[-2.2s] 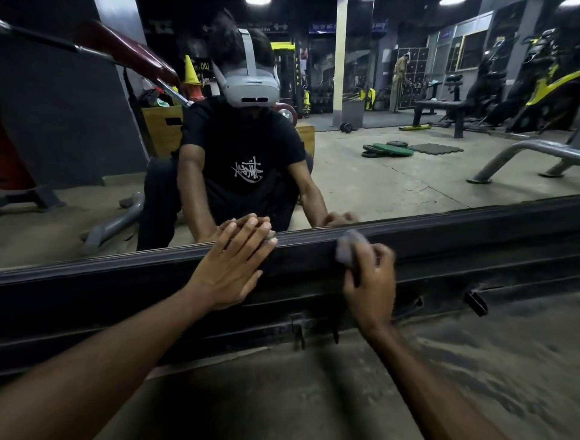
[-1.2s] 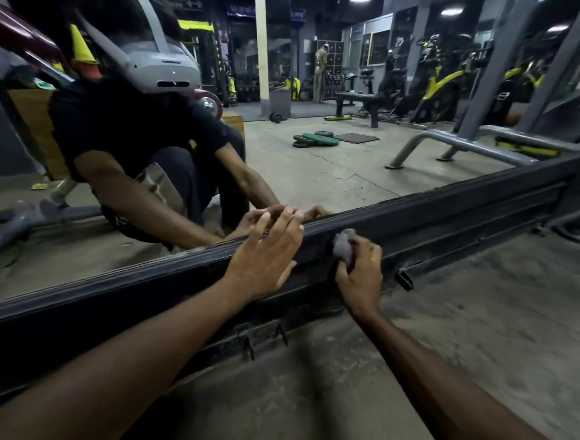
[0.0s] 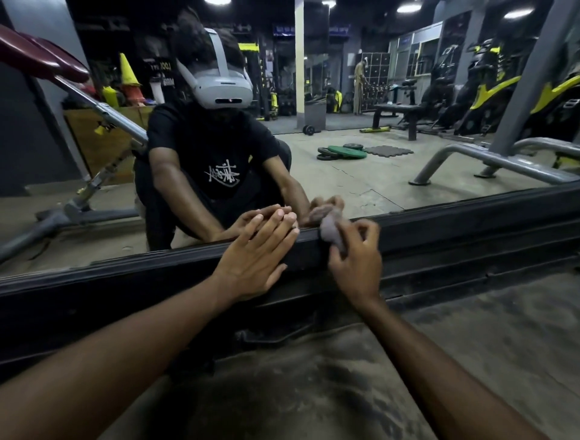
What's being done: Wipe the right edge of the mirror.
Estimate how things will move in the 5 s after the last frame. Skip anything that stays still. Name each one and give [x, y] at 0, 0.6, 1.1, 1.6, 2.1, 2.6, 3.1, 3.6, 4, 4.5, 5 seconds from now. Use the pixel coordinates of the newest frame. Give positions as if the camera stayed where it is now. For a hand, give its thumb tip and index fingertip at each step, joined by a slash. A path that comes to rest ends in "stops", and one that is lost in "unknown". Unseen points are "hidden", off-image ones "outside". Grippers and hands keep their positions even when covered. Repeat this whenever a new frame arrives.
small grey cloth: [332, 231] [389, 236] [390, 224] [399, 235] [441, 206] [466, 220] [526, 186] [545, 200] [538, 211] [576, 189] outside
left hand: [281, 260]/[290, 222] [294, 264]/[312, 227] [351, 247]/[363, 213] [358, 247]/[370, 210] [384, 239]/[396, 203] [409, 242]/[433, 214] [445, 236]/[459, 201] [456, 228]/[469, 195] [474, 224]/[485, 193] [505, 219]/[520, 187] [522, 212]/[533, 180]
right hand: [334, 247]/[334, 218] [386, 255]/[389, 237] [396, 244]/[392, 217] [396, 251]/[402, 235] [445, 219]/[442, 195] [464, 239]/[470, 217] [528, 200]/[523, 180] [543, 214]/[549, 197] [537, 230]/[541, 208] outside/[579, 182] outside

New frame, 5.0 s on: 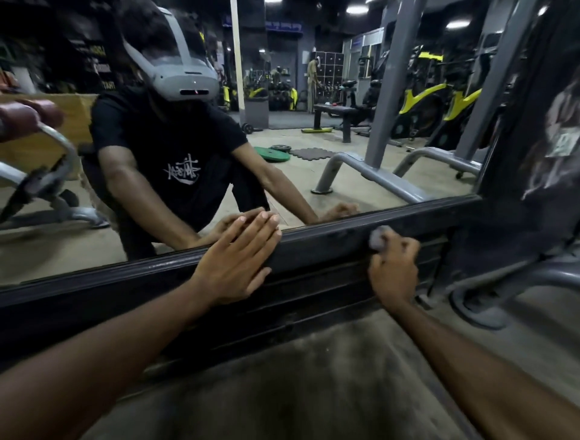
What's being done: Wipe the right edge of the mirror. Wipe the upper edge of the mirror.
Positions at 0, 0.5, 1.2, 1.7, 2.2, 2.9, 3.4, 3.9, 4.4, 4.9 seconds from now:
small grey cloth: [379, 239] [381, 219] [392, 225] [405, 233] [441, 209] [491, 195] [505, 205] [483, 220] [577, 53] outside
left hand: [265, 262]/[274, 222] [300, 255]/[307, 217] [348, 245]/[357, 211] [375, 241]/[387, 209] [413, 227]/[422, 194] [434, 224]/[443, 191] [441, 223]/[455, 191] [436, 233]/[437, 202] [542, 17]/[512, 25] outside
right hand: [378, 257]/[381, 231] [378, 233]/[382, 209] [392, 243]/[392, 222] [405, 248]/[405, 228] [440, 226]/[441, 203] [494, 211]/[485, 189] [505, 221]/[504, 198] [483, 227]/[477, 213] outside/[566, 44] outside

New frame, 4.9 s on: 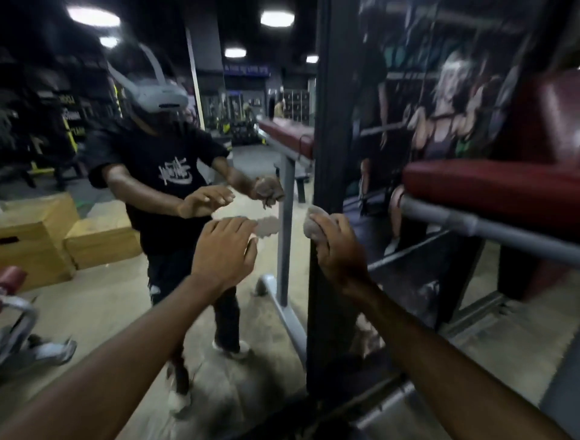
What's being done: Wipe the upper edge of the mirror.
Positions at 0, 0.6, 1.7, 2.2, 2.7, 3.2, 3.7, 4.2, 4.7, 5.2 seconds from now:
small grey cloth: [314, 224] outside outside outside outside outside outside outside outside [314, 42]
left hand: [252, 241]/[250, 227] outside outside outside outside outside outside outside outside outside
right hand: [312, 228]/[310, 214] outside outside outside outside outside outside outside [343, 6]/outside [327, 70]/[313, 44]

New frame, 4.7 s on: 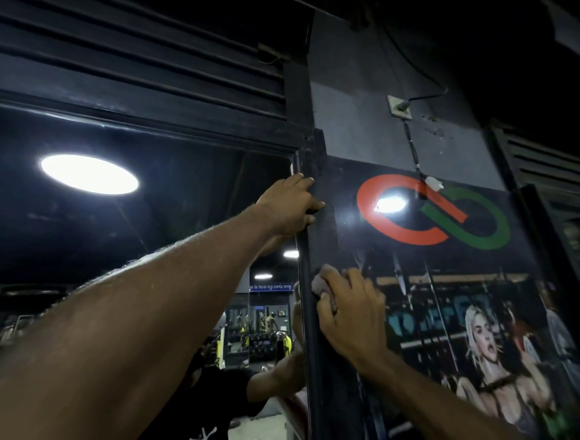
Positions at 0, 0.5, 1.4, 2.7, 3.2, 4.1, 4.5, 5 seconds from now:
small grey cloth: [322, 283] [297, 336] [316, 394] outside outside outside outside outside
left hand: [314, 218]/[324, 199] [319, 247]/[329, 228] [323, 311]/[335, 289] outside/[348, 425] outside outside outside outside
right hand: [325, 299]/[322, 274] [317, 370]/[296, 338] [313, 428]/[304, 394] outside outside outside outside outside

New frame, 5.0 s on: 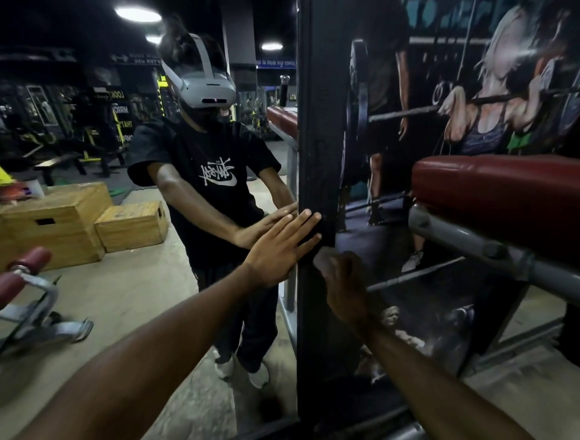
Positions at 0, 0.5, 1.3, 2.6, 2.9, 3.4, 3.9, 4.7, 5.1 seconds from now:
small grey cloth: [324, 260] [310, 275] [313, 334] [293, 373] [313, 360] [303, 379] [317, 387] [310, 406] [307, 415]
left hand: [295, 254]/[318, 231] [290, 263]/[315, 241] [294, 293]/[312, 279] [292, 349]/[313, 334] [293, 359]/[313, 342] [289, 375]/[311, 358] [290, 390]/[310, 373] [287, 411]/[307, 393] [285, 421]/[304, 402]
right hand: [325, 272]/[328, 259] [313, 295]/[307, 274] [312, 344]/[309, 331] [306, 384]/[293, 379] [318, 367]/[316, 358] [310, 385]/[304, 376] [318, 395]/[319, 385] [317, 415]/[315, 401] [310, 423]/[308, 412]

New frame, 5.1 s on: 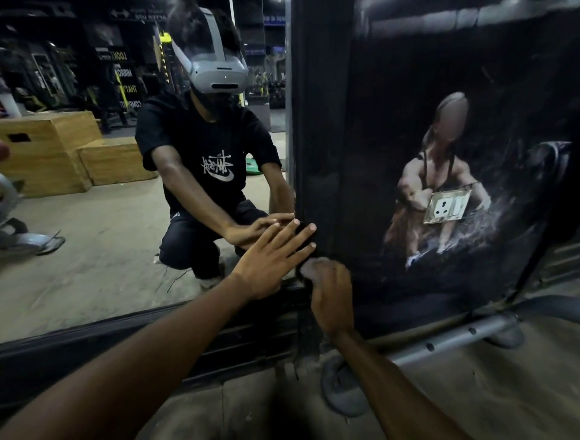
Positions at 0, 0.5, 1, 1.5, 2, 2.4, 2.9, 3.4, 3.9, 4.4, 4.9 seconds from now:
small grey cloth: [313, 269] [313, 301] [289, 293] outside hidden hidden hidden hidden hidden hidden hidden
left hand: [276, 269]/[308, 239] [269, 305]/[299, 268] [220, 303]/[233, 280] unknown
right hand: [317, 279]/[314, 266] [316, 309]/[314, 297] [290, 300]/[286, 285] outside unknown

